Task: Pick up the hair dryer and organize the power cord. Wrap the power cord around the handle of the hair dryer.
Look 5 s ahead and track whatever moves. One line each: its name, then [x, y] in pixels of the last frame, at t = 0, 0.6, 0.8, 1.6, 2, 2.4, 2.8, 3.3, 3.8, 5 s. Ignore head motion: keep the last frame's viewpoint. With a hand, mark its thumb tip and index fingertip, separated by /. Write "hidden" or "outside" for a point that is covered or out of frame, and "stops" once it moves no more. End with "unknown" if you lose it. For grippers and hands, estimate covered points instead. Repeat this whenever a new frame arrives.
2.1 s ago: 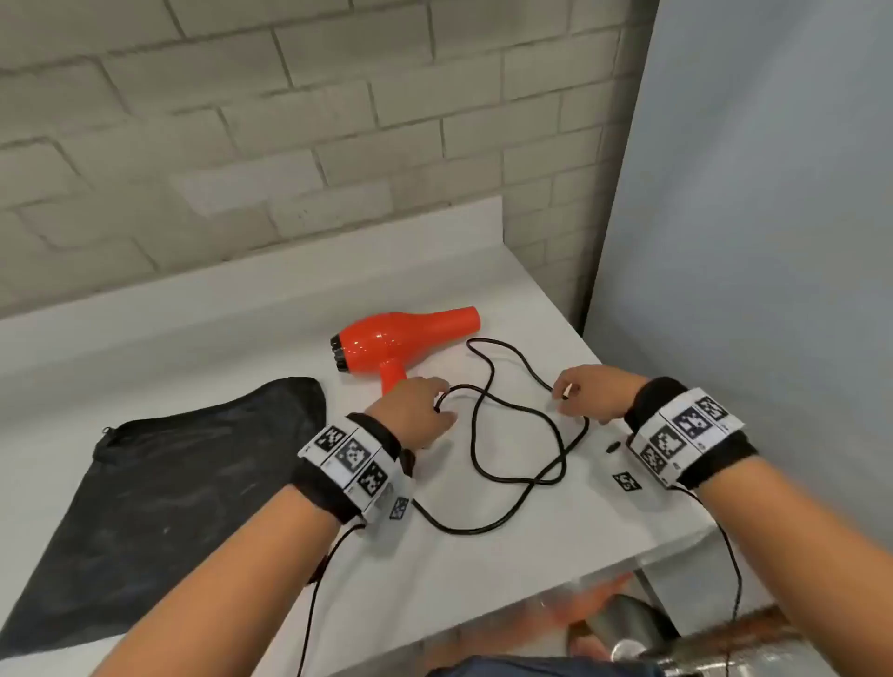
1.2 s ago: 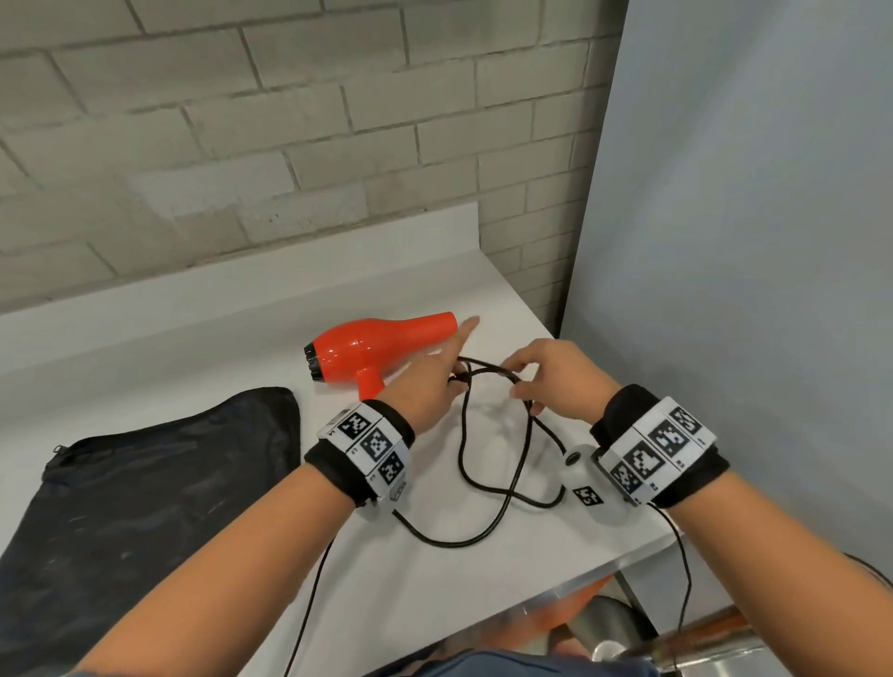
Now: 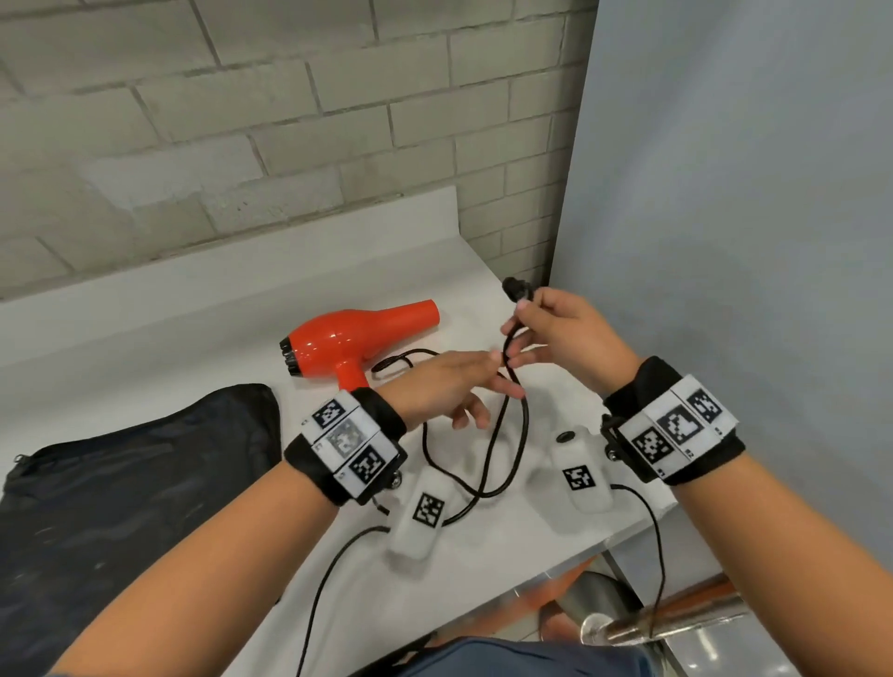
orange hair dryer: [350, 336] [350, 336] [350, 336] [350, 336] [350, 336] [348, 339] [338, 330] [355, 342] [353, 381] [347, 412]
black power cord: [494, 426] [407, 398] [401, 392] [498, 413] [491, 462] [454, 432] [459, 392] [451, 423] [449, 406] [394, 244]
left hand: [499, 345]/[519, 360] [394, 322]/[415, 331] [386, 313]/[407, 322] [449, 392]/[455, 396] [436, 422]/[439, 414] [387, 410]/[366, 417] [397, 366]/[398, 384] [380, 380]/[346, 339] [399, 414]/[345, 338] [353, 251]/[376, 262]
right hand: [515, 301]/[521, 321] [452, 367]/[437, 342] [429, 362]/[426, 354] [561, 365]/[567, 368] [520, 365]/[523, 345] [472, 446]/[466, 434] [389, 391]/[407, 364] [407, 369]/[407, 343] [380, 341]/[393, 316] [408, 238]/[397, 241]

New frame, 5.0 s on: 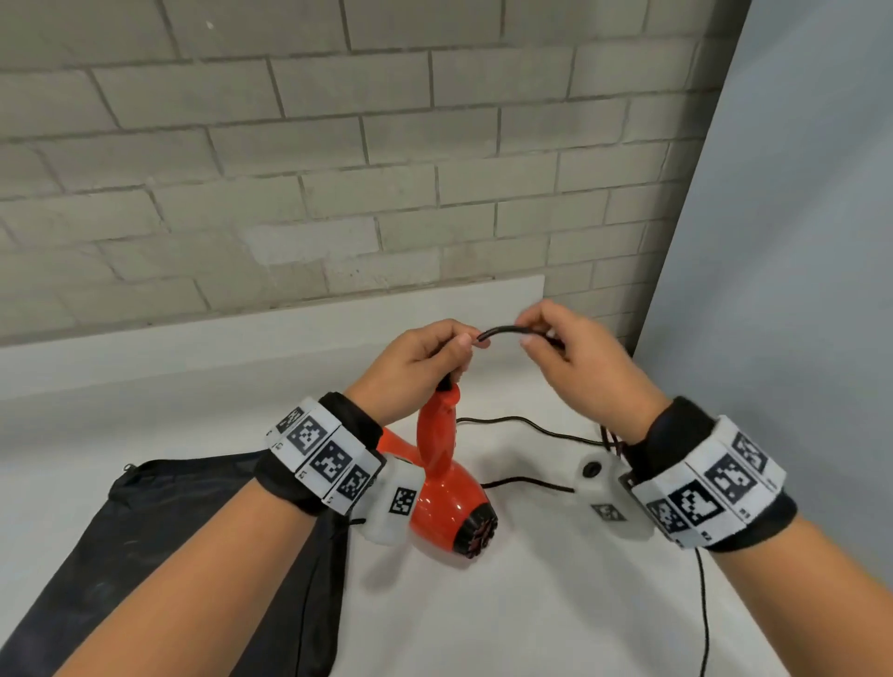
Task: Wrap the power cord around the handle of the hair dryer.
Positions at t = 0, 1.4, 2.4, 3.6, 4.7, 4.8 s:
orange hair dryer: [441, 489] [441, 480] [449, 476] stops
black power cord: [509, 335] [462, 330] [459, 322] [482, 346] [477, 360] [487, 351]
left hand: [471, 336]/[491, 349] [471, 295]/[500, 318] [448, 292]/[477, 283] [469, 312]/[495, 334] [482, 316]/[508, 347] [482, 297]/[517, 358]
right hand: [523, 331]/[512, 332] [471, 312]/[477, 317] [476, 407]/[456, 344] [495, 318]/[484, 313] [501, 342]/[473, 329] [504, 331]/[482, 312]

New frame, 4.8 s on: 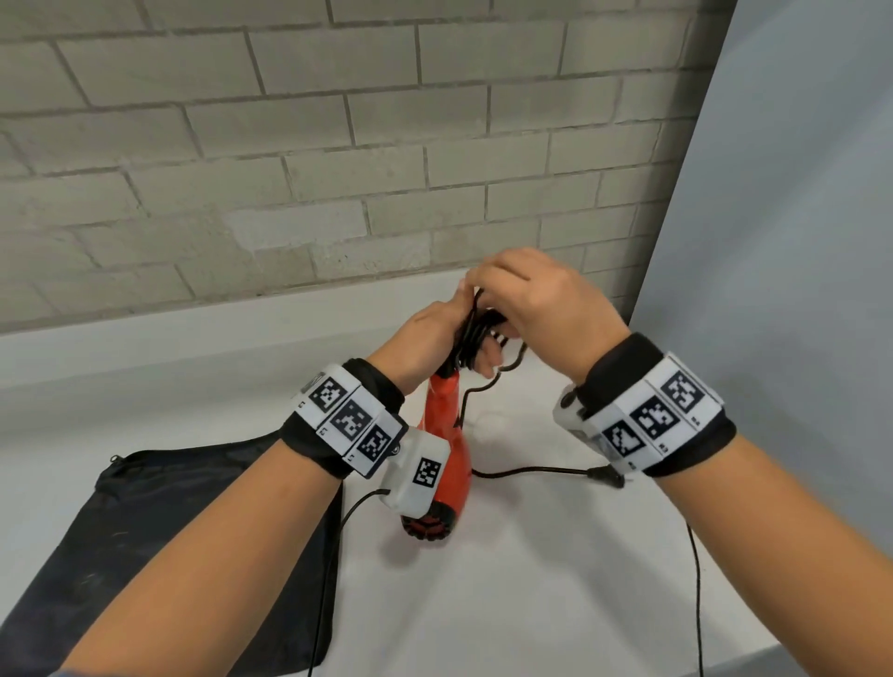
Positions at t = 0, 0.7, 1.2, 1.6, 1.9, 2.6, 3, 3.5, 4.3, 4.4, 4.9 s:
orange hair dryer: [446, 463] [436, 459] [435, 461] [440, 461] [446, 460] [455, 457] [456, 454] [454, 441] [452, 446] stops
black power cord: [479, 335] [458, 323] [458, 313] [456, 322] [473, 325] [486, 322] [497, 323] [491, 320] [472, 313] [473, 314] [478, 327]
left hand: [473, 280]/[509, 342] [436, 285]/[472, 315] [446, 307]/[448, 270] [436, 301]/[445, 279] [450, 302]/[455, 279] [461, 298]/[469, 278] [464, 297]/[474, 276] [471, 294]/[488, 271] [461, 294]/[466, 259] [463, 294]/[469, 258] [457, 299]/[468, 277]
right hand: [495, 315]/[473, 296] [487, 300]/[468, 308] [484, 289]/[463, 299] [484, 301]/[458, 311] [563, 414]/[546, 407] [634, 407]/[619, 407] [535, 349]/[550, 354] [489, 315]/[503, 294] [522, 416]/[515, 389] [484, 387]/[477, 349] [541, 410]/[542, 415]

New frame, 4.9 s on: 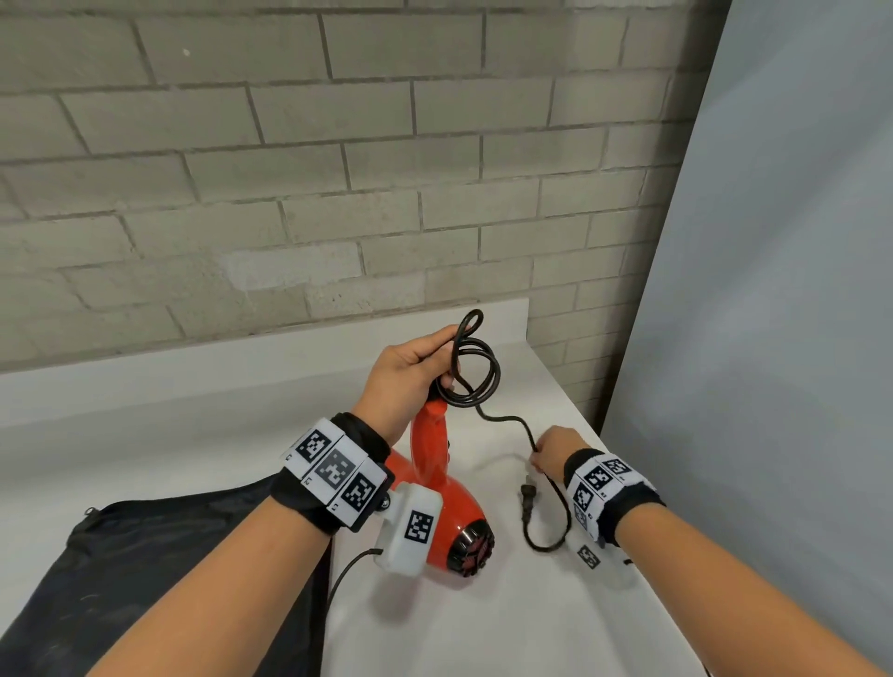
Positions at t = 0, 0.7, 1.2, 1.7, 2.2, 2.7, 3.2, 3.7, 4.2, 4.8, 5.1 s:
black power cord: [473, 371] [472, 369] [467, 372] [465, 372] [464, 383] [461, 379] [451, 386] [447, 382] [457, 371] stops
left hand: [451, 347]/[462, 324] [456, 341]/[473, 325] [458, 345]/[474, 327] [451, 344]/[472, 337] [459, 343]/[458, 365] [460, 350]/[456, 367] [446, 356]/[447, 368] [450, 346]/[465, 356] [437, 334]/[464, 338] [449, 348]/[463, 342] [453, 346]/[464, 336]
right hand: [537, 455]/[539, 459] [506, 418]/[491, 423] [478, 357]/[481, 353] [492, 380]/[464, 380] [477, 355]/[468, 373] [483, 304]/[470, 314] [449, 335]/[444, 344] [447, 330]/[447, 340] [482, 392]/[480, 402] [462, 394]/[458, 400] [547, 405]/[534, 414]

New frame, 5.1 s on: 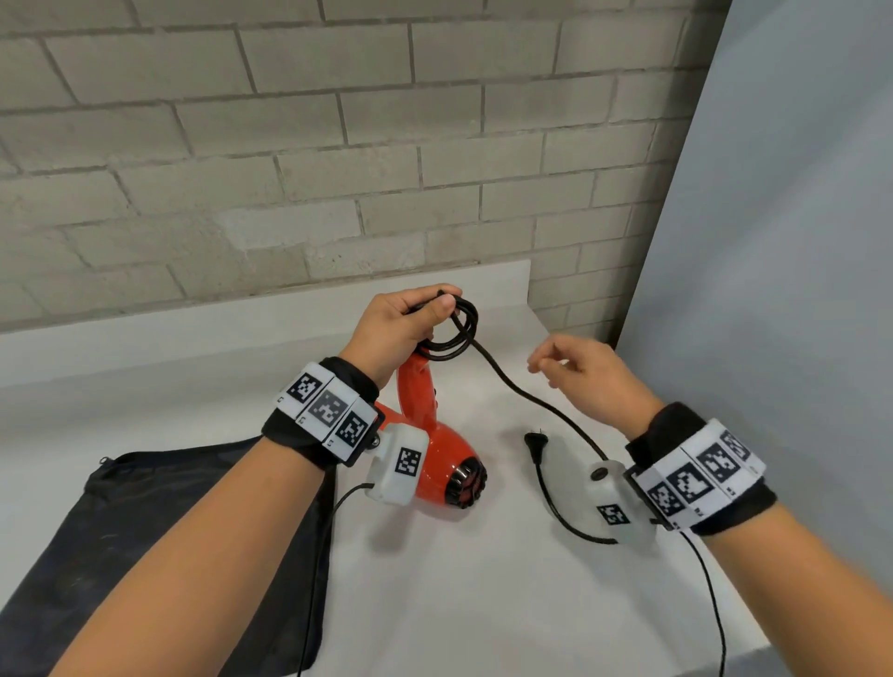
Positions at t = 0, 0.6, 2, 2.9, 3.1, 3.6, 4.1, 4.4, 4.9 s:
black power cord: [449, 329] [451, 329] [456, 325] [453, 328] [449, 327] [456, 332] [457, 341] [457, 340] [463, 348]
right hand: [542, 358]/[529, 367] [536, 458]/[531, 450] [498, 333]/[493, 339] [496, 334]/[490, 330] [476, 353]/[474, 350] [466, 321]/[483, 301] [489, 334]/[482, 344] [555, 413]/[552, 417] [448, 354]/[436, 350]

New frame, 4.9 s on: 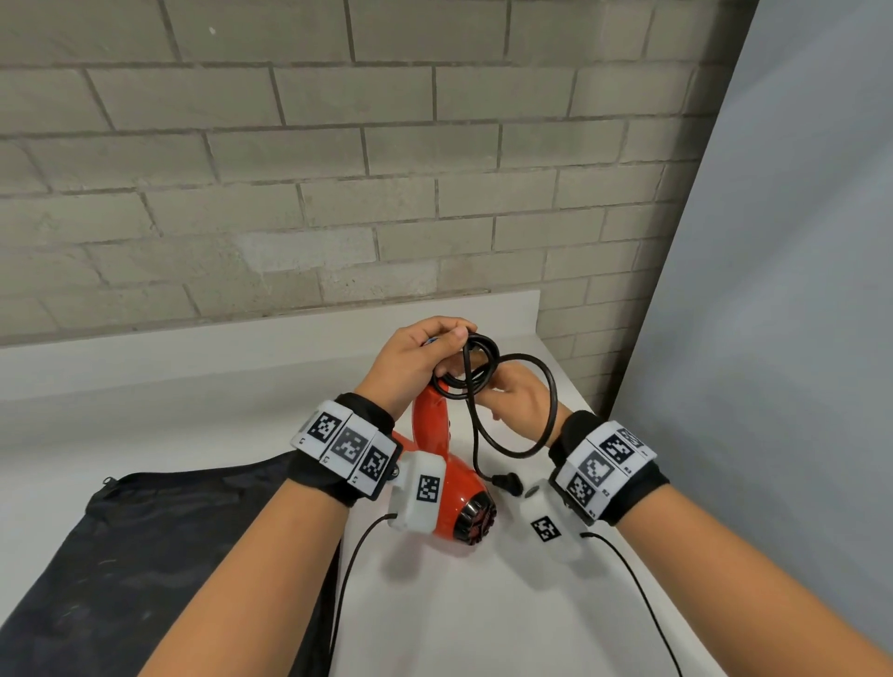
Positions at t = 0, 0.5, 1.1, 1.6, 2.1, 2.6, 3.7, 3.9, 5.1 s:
black power cord: [481, 380] [464, 373] [454, 372] [455, 375] [464, 369] [473, 365] [485, 359] [483, 365] [474, 354]
left hand: [463, 328]/[481, 329] [445, 327]/[465, 329] [451, 330]/[467, 337] [463, 342]/[465, 337] [476, 346]/[472, 338] [483, 339]/[490, 329] [475, 328]/[479, 316] [479, 327]/[484, 318] [462, 319]/[479, 314]
right hand: [465, 384]/[453, 380] [500, 419]/[496, 391] [503, 408]/[501, 414] [486, 374]/[476, 393] [495, 307]/[479, 308] [532, 343]/[529, 299] [526, 352]/[533, 339] [490, 369]/[490, 354] [449, 395]/[441, 390]

